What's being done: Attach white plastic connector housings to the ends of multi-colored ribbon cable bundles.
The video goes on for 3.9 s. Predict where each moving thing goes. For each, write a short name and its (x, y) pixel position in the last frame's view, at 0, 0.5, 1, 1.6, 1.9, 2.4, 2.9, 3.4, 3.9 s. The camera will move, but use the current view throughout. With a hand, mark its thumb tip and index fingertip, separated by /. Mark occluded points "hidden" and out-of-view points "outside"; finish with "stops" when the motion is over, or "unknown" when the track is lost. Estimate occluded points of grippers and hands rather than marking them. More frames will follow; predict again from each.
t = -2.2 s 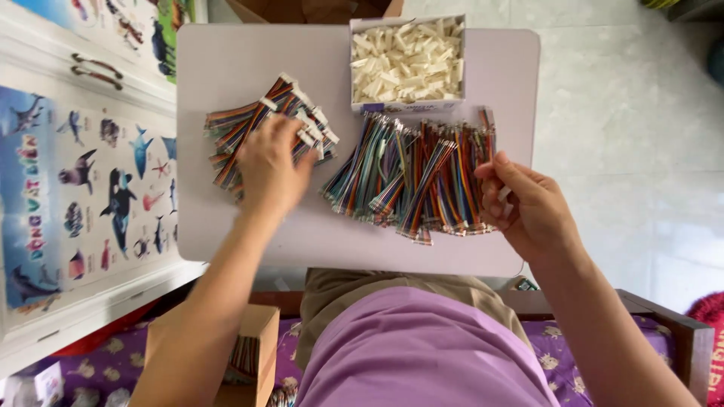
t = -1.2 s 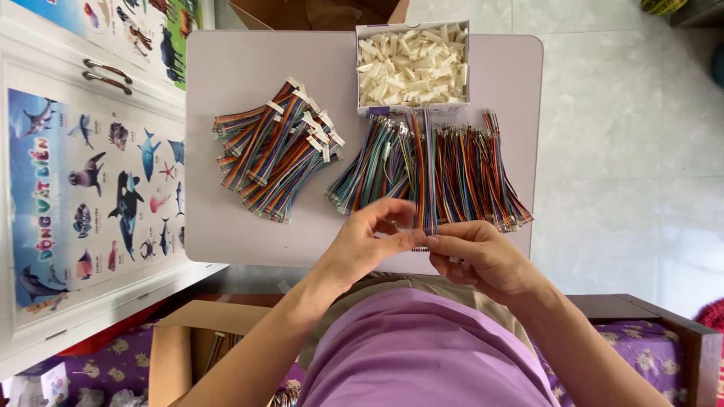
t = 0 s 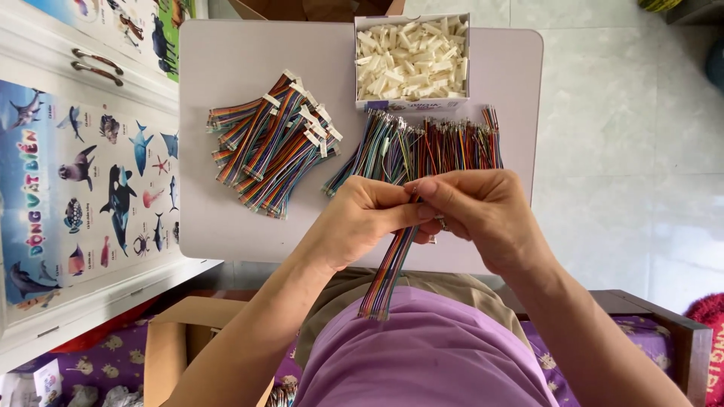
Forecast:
rainbow ribbon cable: (394, 258) (382, 263) (365, 241) (371, 264) (356, 266) (356, 260) stops
white connector housing: hidden hidden (449, 202) (424, 217) (432, 227) (431, 230) (436, 229) (434, 221) (431, 229)
left hand: (428, 208)/(438, 211) (424, 210)/(433, 218) (396, 197)/(410, 199) (417, 233)/(428, 238) (412, 247)/(412, 262) (414, 244)/(412, 259) (416, 241)/(416, 257) (424, 241)/(418, 252) (420, 242)/(418, 250)
right hand: (433, 179)/(415, 193) (431, 187)/(411, 196) (452, 190)/(427, 165) (444, 213)/(428, 208) (444, 230)/(431, 219) (449, 229)/(436, 218) (452, 227)/(436, 218) (449, 220)/(433, 212) (438, 231)/(428, 221)

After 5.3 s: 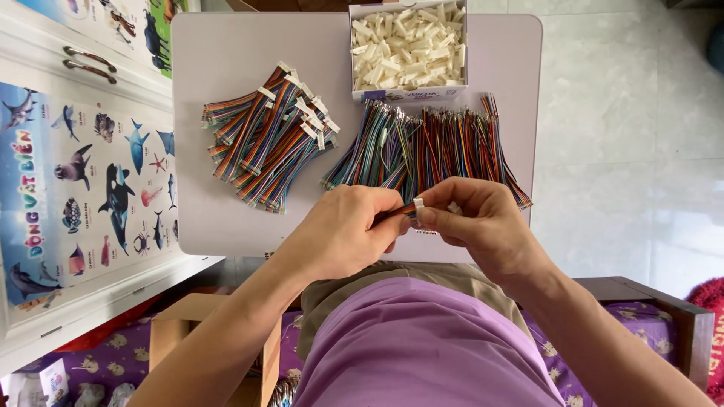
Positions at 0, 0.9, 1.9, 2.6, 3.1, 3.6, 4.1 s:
rainbow ribbon cable: (387, 215) (283, 129) (277, 135) stops
rainbow ribbon cable: hidden hidden (407, 175) (400, 212) (401, 257) (390, 246) (376, 263)
left hand: (407, 222)/(393, 229) (336, 131)/(324, 114) (418, 206)/(430, 200) (384, 151)/(404, 148) (434, 201)/(445, 204) (425, 195)/(438, 200) (419, 228)/(428, 234)
right hand: (422, 215)/(419, 211) (517, 136)/(500, 149) (426, 237)/(434, 255) (427, 257)/(418, 261) (462, 169)/(433, 180) (442, 170)/(430, 177) (446, 207)/(428, 193)

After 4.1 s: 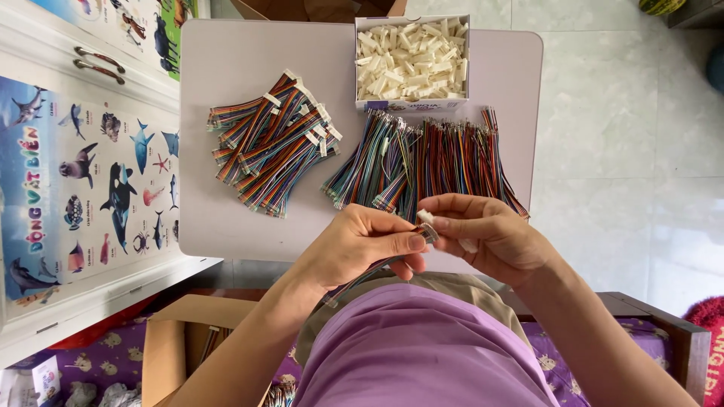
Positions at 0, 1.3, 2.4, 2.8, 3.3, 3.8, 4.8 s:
rainbow ribbon cable: (373, 269) (354, 261) (393, 227) (396, 224) (400, 211) (270, 137) (270, 137)
left hand: (416, 236)/(426, 242) (416, 241)/(413, 254) (415, 236)/(416, 245) (413, 233)/(409, 242) (411, 218)/(399, 224) (374, 166)/(363, 140) (387, 185)/(397, 184)
right hand: (443, 217)/(427, 202) (444, 229)/(426, 220) (429, 226)/(424, 217) (426, 227)/(420, 219) (428, 211)/(421, 205) (497, 172)/(489, 176) (448, 237)/(429, 244)

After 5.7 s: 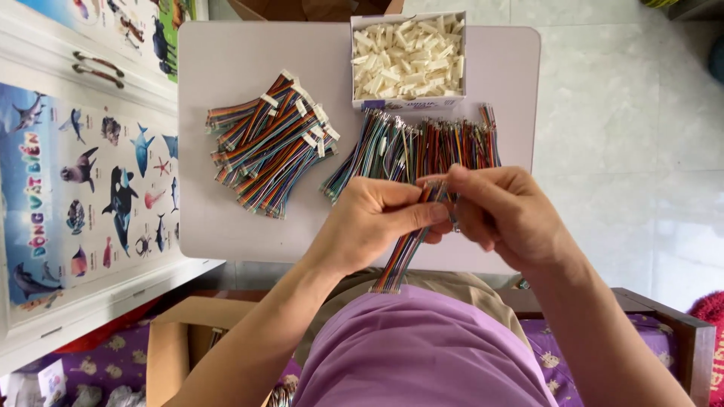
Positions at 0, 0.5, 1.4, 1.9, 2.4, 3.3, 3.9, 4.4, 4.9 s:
rainbow ribbon cable: (407, 243) (403, 248) (397, 235) (385, 249) (393, 247) (354, 259) (352, 261) (386, 241) (393, 220)
white connector housing: hidden hidden hidden (432, 199) (423, 222) (429, 232) (425, 231) (424, 220) (422, 217)
left hand: (436, 209)/(447, 210) (432, 210)/(444, 211) (423, 199)/(434, 207) (413, 222)/(426, 225) (415, 239)/(422, 248) (409, 242)/(406, 258) (412, 247)/(411, 255) (409, 233)/(406, 252) (415, 226)/(405, 239)
right hand: (455, 176)/(427, 197) (448, 168)/(419, 190) (452, 176)/(429, 172) (442, 197)/(425, 188) (438, 224)/(420, 214) (446, 226)/(428, 221) (435, 229)/(423, 224) (429, 225)/(422, 220) (431, 220)/(421, 216)

